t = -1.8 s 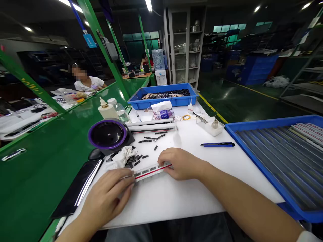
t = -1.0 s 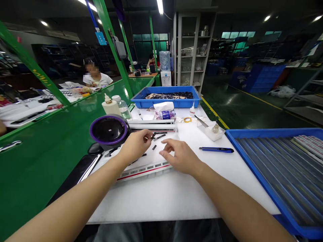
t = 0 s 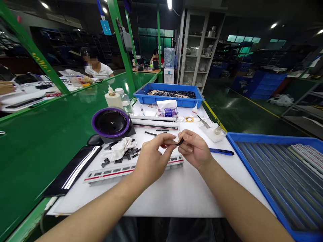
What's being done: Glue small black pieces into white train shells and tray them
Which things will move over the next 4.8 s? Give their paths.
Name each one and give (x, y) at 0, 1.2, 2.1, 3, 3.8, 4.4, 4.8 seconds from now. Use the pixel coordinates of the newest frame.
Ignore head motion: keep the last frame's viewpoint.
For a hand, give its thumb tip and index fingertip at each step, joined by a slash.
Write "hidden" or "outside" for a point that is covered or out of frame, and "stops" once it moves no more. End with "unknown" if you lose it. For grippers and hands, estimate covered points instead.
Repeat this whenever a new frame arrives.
black plastic strip: (177, 143) (175, 147) (166, 145) hidden hidden hidden hidden
black plastic strip: (162, 134) (162, 134) (162, 134) (162, 134) (169, 135) (172, 140) (170, 144)
small black piece: hidden hidden (184, 135) (185, 143) (174, 152) stops
left hand: (174, 144)/(175, 138) (173, 149)/(177, 151) (163, 147)/(165, 150) (146, 143)/(146, 145) (165, 137)/(165, 142) (171, 143)/(170, 149) (168, 148)/(166, 154)
right hand: (181, 136)/(182, 141) (178, 139)/(179, 143) (186, 129)/(186, 134) (180, 136)/(178, 138) (176, 134)/(175, 137) (179, 141)/(172, 135) (180, 141)/(171, 139)

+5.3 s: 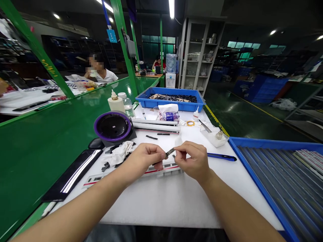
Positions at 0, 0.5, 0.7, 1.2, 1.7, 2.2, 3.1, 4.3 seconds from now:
black plastic strip: (170, 152) (168, 150) (169, 151) (167, 151) (170, 171) (158, 160) (167, 144) (176, 150)
small black piece: hidden hidden hidden hidden hidden hidden (178, 147) (178, 157)
left hand: (168, 155)/(165, 163) (167, 154)/(164, 161) (169, 156)/(166, 164) (161, 154)/(159, 161) (165, 173)/(165, 184) (161, 158)/(162, 167) (168, 145)/(170, 148) (176, 151)/(178, 155)
right hand: (180, 151)/(173, 152) (175, 152)/(169, 149) (178, 151)/(170, 151) (175, 155)/(168, 147) (182, 170)/(175, 163) (172, 156)/(168, 154) (182, 144)/(180, 147) (182, 146)/(181, 147)

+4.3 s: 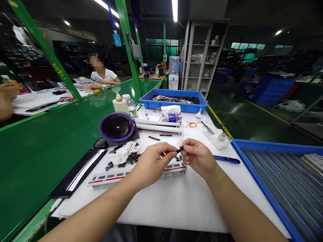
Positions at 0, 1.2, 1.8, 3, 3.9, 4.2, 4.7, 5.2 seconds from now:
white train shell with red stripe: (129, 176) (129, 176) (126, 177) (107, 187) (115, 175) stops
small white glue bottle: (180, 141) (180, 141) (180, 141) (180, 141) (184, 137) (195, 135) (193, 142) (186, 152)
black plastic strip: (178, 151) (157, 147) hidden hidden hidden hidden hidden hidden
small black piece: hidden (182, 156) (182, 144) (164, 164) hidden hidden hidden hidden
left hand: (178, 152)/(180, 156) (157, 146)/(155, 151) (159, 175)/(166, 162) (154, 173)/(161, 167) (157, 167)/(165, 163) (159, 166)/(166, 162) stops
right hand: (184, 147)/(183, 148) (187, 157)/(184, 158) (187, 145)/(185, 146) (168, 169)/(165, 171) (179, 139)/(180, 131) (195, 132)/(197, 131) (195, 133)/(189, 143) (177, 149)/(177, 154)

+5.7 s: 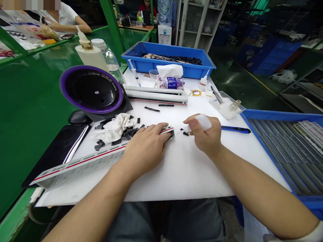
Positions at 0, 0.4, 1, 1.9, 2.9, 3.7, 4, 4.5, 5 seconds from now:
small white glue bottle: (199, 124) (198, 124) (198, 122) (199, 122) (207, 121) (194, 107) (190, 110) stops
thin metal rod: (217, 95) (217, 95) (217, 95) (217, 95) (217, 95) (217, 95) (217, 95) (233, 95) (286, 84)
right hand: (188, 120)/(186, 128) (187, 119)/(186, 129) (188, 117)/(187, 130) (189, 119)/(188, 130) (198, 115)/(192, 123) (190, 110)/(190, 105) (190, 112)/(193, 100) (243, 93)/(242, 96) (275, 83)/(271, 87)

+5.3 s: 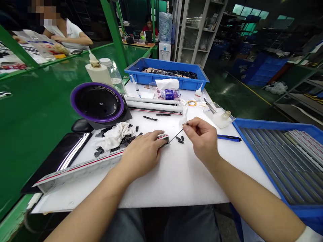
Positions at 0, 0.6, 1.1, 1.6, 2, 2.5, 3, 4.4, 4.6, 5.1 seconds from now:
white train shell with red stripe: (103, 163) (104, 162) (109, 159) (104, 161) (103, 162) (104, 161) (106, 159) (160, 162) (163, 160) (156, 171)
thin metal rod: (178, 134) (176, 132) hidden hidden hidden (210, 107) stops
small black piece: (182, 138) (182, 138) (182, 138) (182, 138) (182, 138) (182, 136) (183, 137) (204, 110) (189, 122) (112, 179)
left hand: (160, 146)/(167, 143) (160, 146)/(167, 143) (161, 145)/(166, 141) (161, 146)/(166, 142) (161, 145)/(167, 142) (160, 142)/(168, 140) (160, 141)/(167, 138) (107, 191)/(119, 168) (108, 187)/(115, 162) (113, 184)/(116, 168)
right hand: (185, 126)/(186, 127) (182, 125)/(183, 126) (268, 96)/(262, 98) (247, 101)/(245, 102) (200, 121)/(195, 121) (186, 138)/(180, 137) (187, 138)/(183, 140) (206, 113)/(204, 110) (191, 127)/(191, 125) (118, 187)/(107, 189)

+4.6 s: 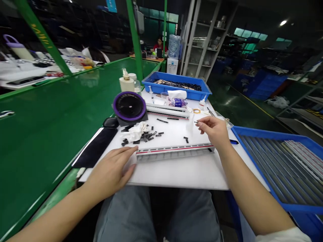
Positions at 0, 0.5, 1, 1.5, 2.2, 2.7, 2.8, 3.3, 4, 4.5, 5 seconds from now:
white train shell with red stripe: (174, 151) (171, 155) (171, 153) (174, 152) (175, 149) (184, 147) stops
small white glue bottle: (190, 126) (190, 126) (190, 126) (190, 126) (169, 122) (161, 141) (161, 141) (159, 141) stops
small black piece: (196, 122) (137, 160) hidden hidden hidden hidden hidden hidden hidden hidden hidden
left hand: (134, 166)/(139, 148) (137, 165)/(141, 153) (134, 164)/(142, 160) (134, 159)/(141, 157) (149, 156)/(142, 156) stops
right hand: (197, 125)/(197, 125) (142, 166)/(135, 166) (179, 153)/(174, 150) (187, 128)/(189, 123) (166, 124)/(163, 119) (147, 140)/(150, 146) (147, 139)/(150, 147) (146, 138)/(150, 148) (146, 139)/(150, 149) (146, 139)/(151, 149) (146, 138)/(155, 150)

